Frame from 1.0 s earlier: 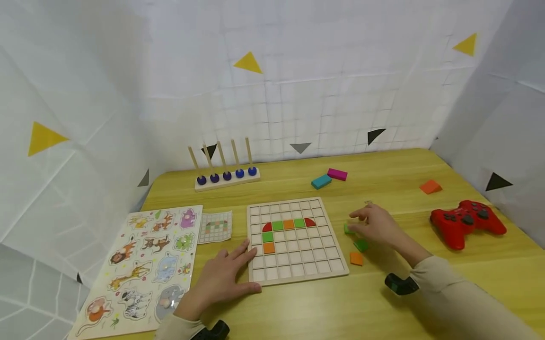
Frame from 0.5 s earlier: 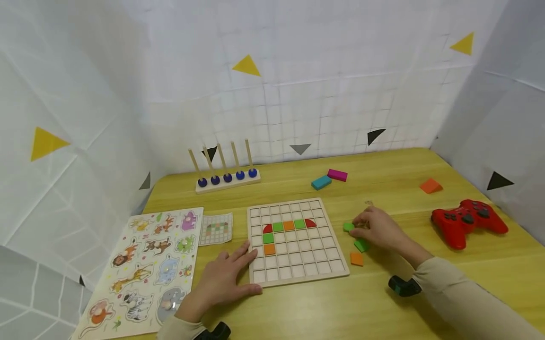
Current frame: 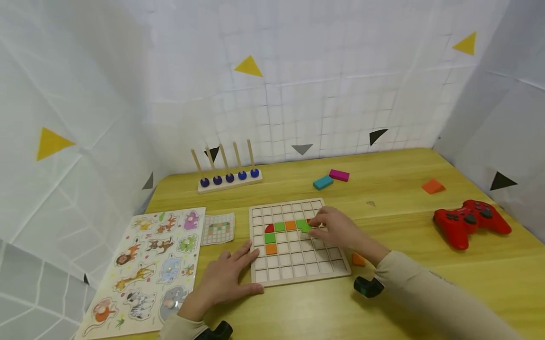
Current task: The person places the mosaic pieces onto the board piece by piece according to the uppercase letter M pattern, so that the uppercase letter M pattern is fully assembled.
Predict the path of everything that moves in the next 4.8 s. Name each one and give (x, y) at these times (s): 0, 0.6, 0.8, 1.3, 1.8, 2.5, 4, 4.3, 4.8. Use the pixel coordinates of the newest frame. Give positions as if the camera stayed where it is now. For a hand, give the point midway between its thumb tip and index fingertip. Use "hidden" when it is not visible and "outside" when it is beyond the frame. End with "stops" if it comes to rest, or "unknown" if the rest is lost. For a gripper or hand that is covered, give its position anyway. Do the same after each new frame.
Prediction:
green square mosaic tile: (305, 228) (293, 233) stops
green square mosaic tile: (364, 245) (364, 245) (364, 245) (364, 245) (364, 245) (363, 246) (314, 232) stops
right hand: (315, 232) (302, 235) (301, 235) (301, 237) (353, 230) (370, 248) (324, 233) (335, 234) (362, 266)

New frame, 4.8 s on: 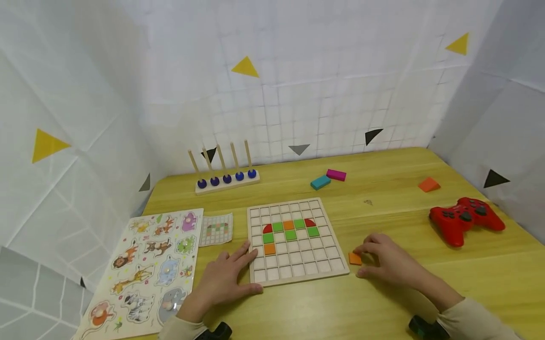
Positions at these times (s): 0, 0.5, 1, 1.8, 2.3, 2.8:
orange square mosaic tile: (355, 258) (356, 260) (332, 244) (317, 241) stops
right hand: (360, 264) (364, 263) (340, 248) (327, 242) stops

